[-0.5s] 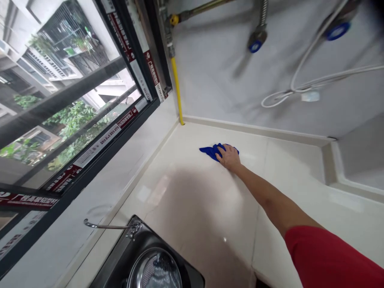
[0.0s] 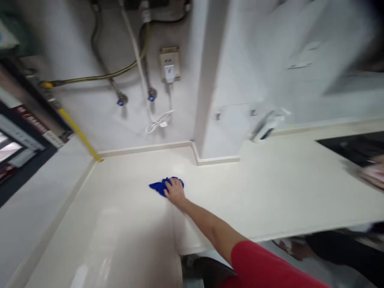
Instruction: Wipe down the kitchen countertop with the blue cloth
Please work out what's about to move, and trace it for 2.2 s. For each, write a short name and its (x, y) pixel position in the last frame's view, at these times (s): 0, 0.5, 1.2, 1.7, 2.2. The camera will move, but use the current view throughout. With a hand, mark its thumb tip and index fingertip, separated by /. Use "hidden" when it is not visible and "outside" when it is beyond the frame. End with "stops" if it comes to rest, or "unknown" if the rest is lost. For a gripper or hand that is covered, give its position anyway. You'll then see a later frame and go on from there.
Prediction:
blue cloth: (164, 186) (206, 200) (254, 209) (228, 182) (182, 175)
right hand: (164, 190)/(165, 182) (206, 205)/(205, 195) (253, 211)/(254, 200) (225, 183)/(228, 177) (180, 179)/(182, 171)

